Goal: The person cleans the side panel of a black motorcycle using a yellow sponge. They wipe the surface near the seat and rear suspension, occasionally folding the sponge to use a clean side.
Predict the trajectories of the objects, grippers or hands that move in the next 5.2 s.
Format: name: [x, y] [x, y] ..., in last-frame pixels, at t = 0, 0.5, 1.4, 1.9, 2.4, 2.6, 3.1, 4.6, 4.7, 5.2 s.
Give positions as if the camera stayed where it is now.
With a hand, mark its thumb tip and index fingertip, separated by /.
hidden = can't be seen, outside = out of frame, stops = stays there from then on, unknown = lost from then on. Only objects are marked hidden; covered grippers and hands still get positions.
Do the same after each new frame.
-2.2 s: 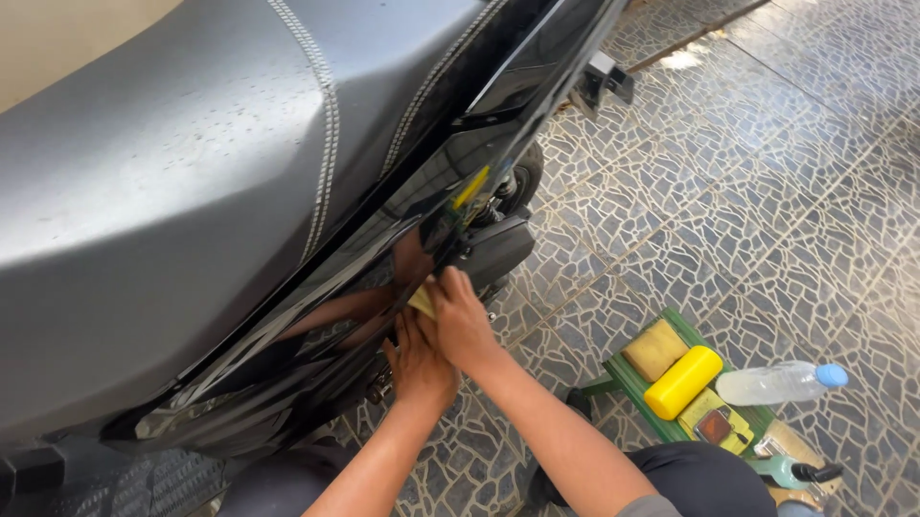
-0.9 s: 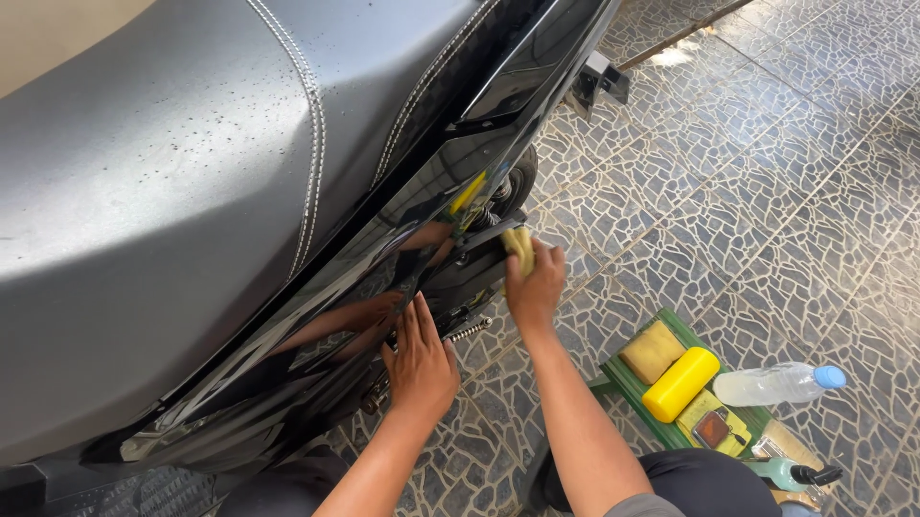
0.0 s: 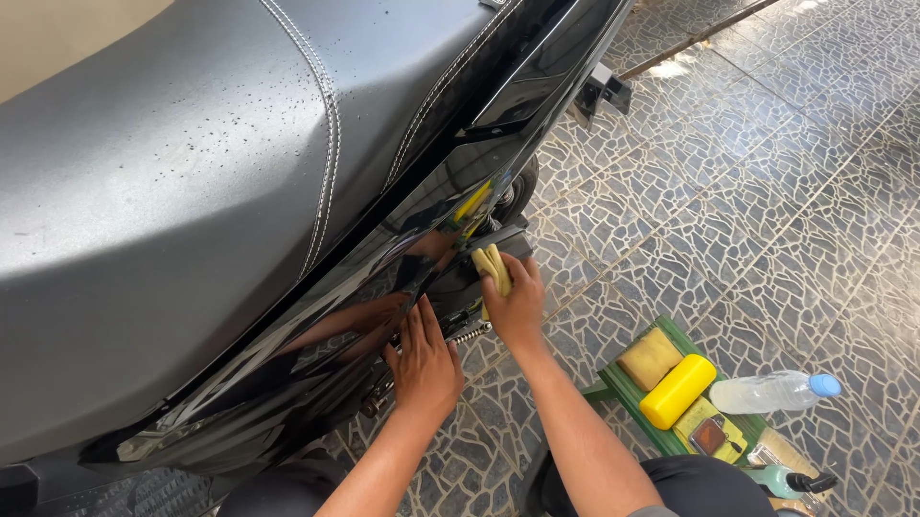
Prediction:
folded yellow chamois sponge: [492, 273] [487, 277] [506, 358] [511, 352] [507, 348] [504, 344] [498, 339] [440, 314] [435, 314] [443, 305]
left hand: [449, 347]/[423, 302] [450, 348]/[424, 302] [485, 350]/[485, 320] [507, 344]/[494, 311] [511, 341]/[496, 320] [508, 340]/[492, 321] [507, 340]/[498, 324] [436, 388]/[413, 341] [436, 394]/[411, 344] [450, 402]/[409, 346]
right hand: [484, 276]/[494, 255] [479, 282]/[490, 261] [495, 355]/[490, 325] [509, 353]/[508, 319] [511, 351]/[502, 316] [518, 348]/[515, 308] [499, 347]/[495, 317] [429, 315]/[445, 292] [426, 320]/[440, 292] [438, 316]/[445, 283]

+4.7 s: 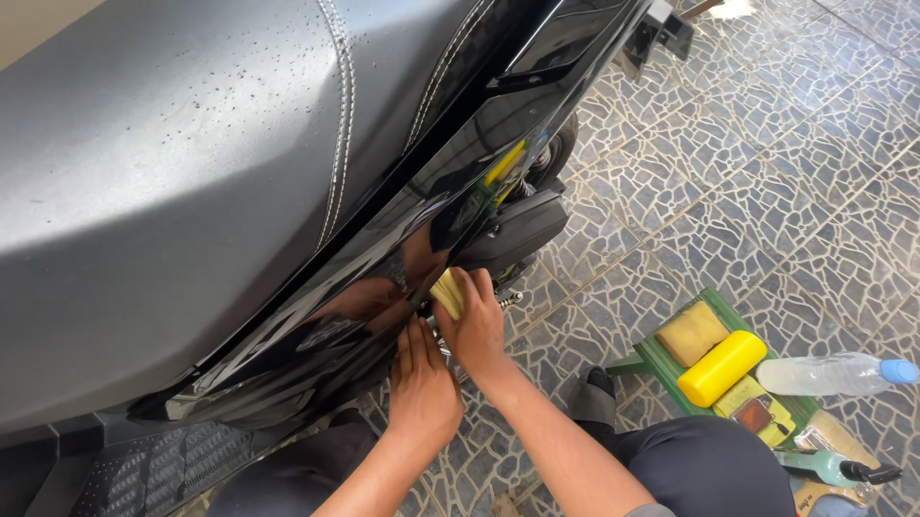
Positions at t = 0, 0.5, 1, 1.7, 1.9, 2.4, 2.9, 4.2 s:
folded yellow chamois sponge: [447, 293] [456, 284] [419, 321] [456, 292] [457, 291] [455, 291] [441, 310] [512, 389]
left hand: [449, 374]/[423, 323] [463, 383]/[421, 325] [459, 396]/[418, 346] [461, 390]/[422, 326] [461, 393]/[421, 326] [466, 389]/[423, 326] [462, 380]/[418, 326] [500, 368]/[519, 353]
right hand: [438, 300]/[453, 270] [450, 295]/[458, 261] [407, 329]/[406, 301] [444, 296]/[459, 272] [443, 294]/[452, 275] [445, 297]/[460, 271] [432, 318]/[442, 292] [505, 384]/[507, 353]

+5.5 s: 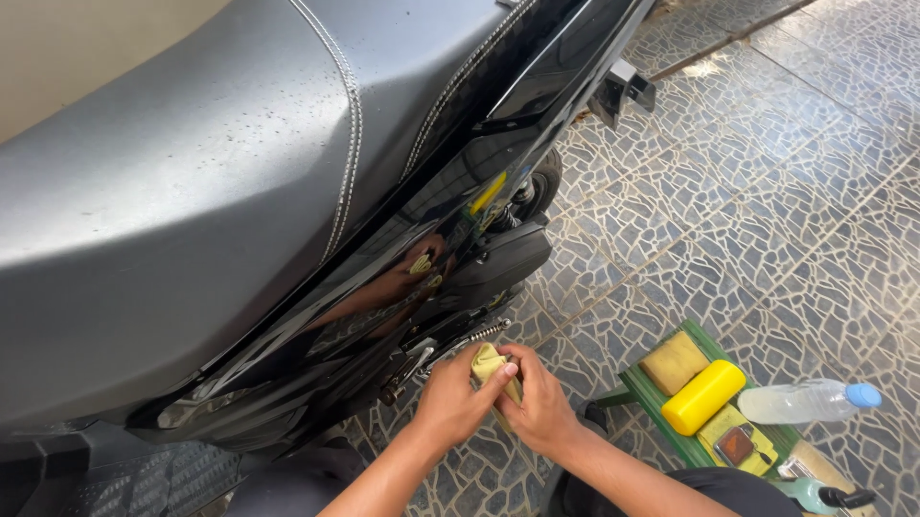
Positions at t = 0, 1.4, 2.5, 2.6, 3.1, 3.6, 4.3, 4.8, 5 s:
folded yellow chamois sponge: [494, 373] [489, 296] [549, 287] [544, 286] [540, 281] [533, 293] [503, 315] [496, 310] [525, 302]
left hand: [511, 367]/[502, 362] [483, 301]/[472, 307] [499, 296]/[502, 287] [501, 293]/[503, 286] [491, 292]/[500, 290] [509, 288]/[503, 265] [504, 301]/[500, 263] stops
right hand: [492, 380]/[498, 353] [493, 296]/[485, 293] [570, 278]/[553, 288] [560, 275]/[552, 287] [552, 273]/[546, 281] [553, 286]/[540, 295] [523, 301]/[511, 314] [505, 298]/[499, 312] [547, 292]/[534, 299]

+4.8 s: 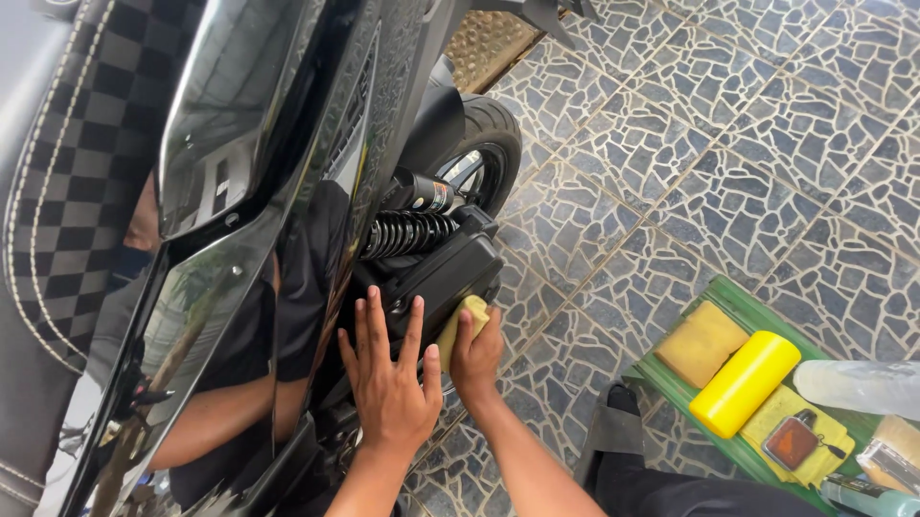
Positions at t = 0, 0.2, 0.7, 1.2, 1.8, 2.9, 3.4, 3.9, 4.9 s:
folded yellow chamois sponge: [461, 327] [502, 304] [460, 325] [461, 315] [451, 325] [468, 320] [472, 316] [482, 309] [421, 370]
left hand: [433, 348]/[419, 298] [434, 345]/[422, 297] [431, 345]/[419, 297] [430, 342]/[420, 295] [429, 342]/[424, 294] [428, 343]/[424, 295] [421, 346]/[425, 294] [410, 359]/[424, 296] [378, 386]/[366, 330]
right hand: [466, 314]/[471, 324] [523, 291]/[518, 292] [467, 317]/[476, 317] [466, 310]/[473, 305] [451, 325]/[452, 328] [488, 295]/[478, 311] [493, 288]/[482, 299] [496, 290]/[493, 298] [412, 368]/[422, 378]

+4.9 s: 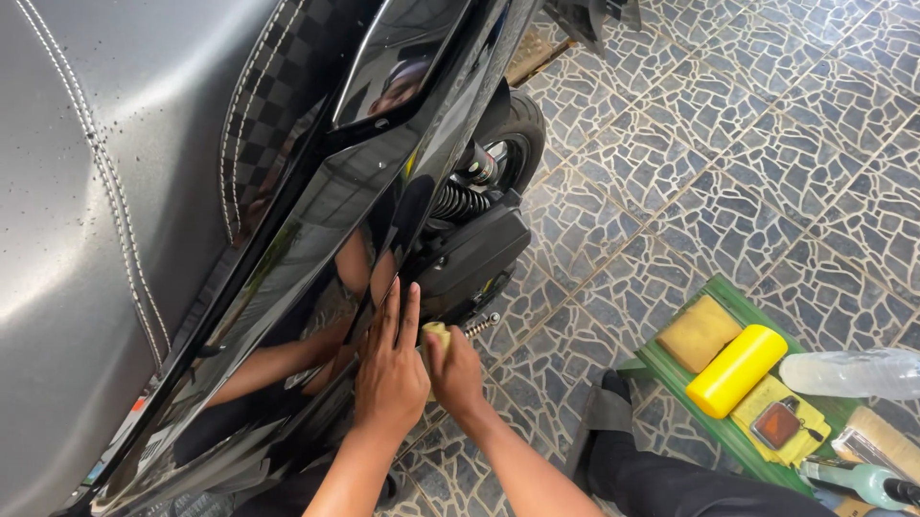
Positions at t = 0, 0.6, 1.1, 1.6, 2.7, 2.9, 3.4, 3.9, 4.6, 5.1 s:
folded yellow chamois sponge: [437, 340] [435, 336] [479, 308] [438, 332] [545, 253] [541, 244] [492, 293] [483, 287] [467, 295] [468, 291]
right hand: [430, 337]/[436, 349] [432, 331]/[437, 344] [491, 305]/[501, 299] [427, 338]/[439, 342] [560, 240]/[557, 245] [556, 230]/[554, 233] [508, 280]/[506, 283] [492, 278]/[497, 282] [474, 297]/[480, 274] [471, 299]/[479, 275]

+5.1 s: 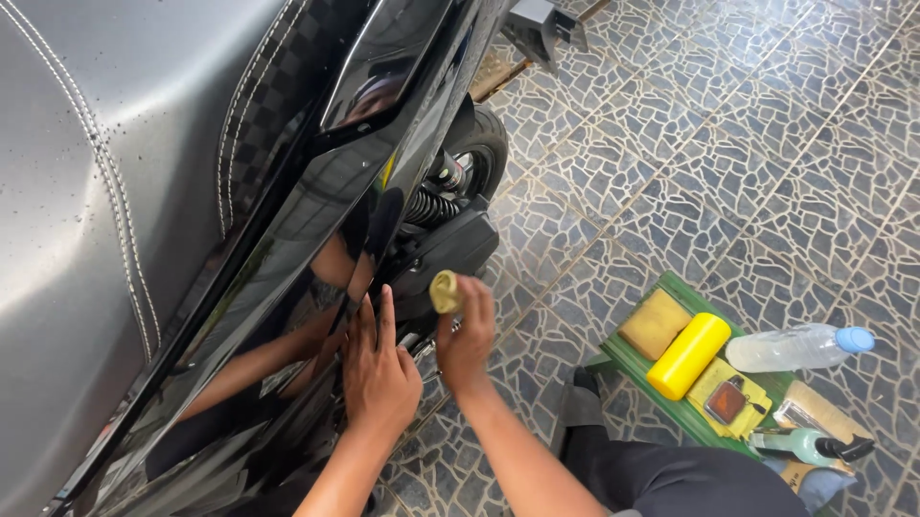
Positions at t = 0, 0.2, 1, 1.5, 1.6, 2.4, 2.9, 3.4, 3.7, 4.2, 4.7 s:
folded yellow chamois sponge: [446, 293] [444, 304] [479, 268] [475, 256] [444, 285] [419, 295] [469, 304] [452, 286] [447, 283] [435, 299] [415, 315]
left hand: [397, 350]/[382, 290] [401, 348]/[376, 288] [389, 354]/[367, 301] [380, 359]/[365, 300] [380, 358]/[365, 300] [380, 359]/[363, 301] [374, 363]/[361, 300] [388, 372]/[363, 314] [392, 374]/[368, 317] [400, 376]/[369, 320] [390, 376]/[370, 320]
right hand: [449, 302]/[455, 278] [443, 305]/[448, 285] [470, 271]/[491, 250] [470, 257]/[480, 239] [439, 286]/[447, 263] [416, 307]/[415, 277] [453, 293]/[470, 272] [449, 292]/[466, 273] [441, 288]/[459, 276] [429, 301]/[445, 290] [412, 317]/[424, 302]

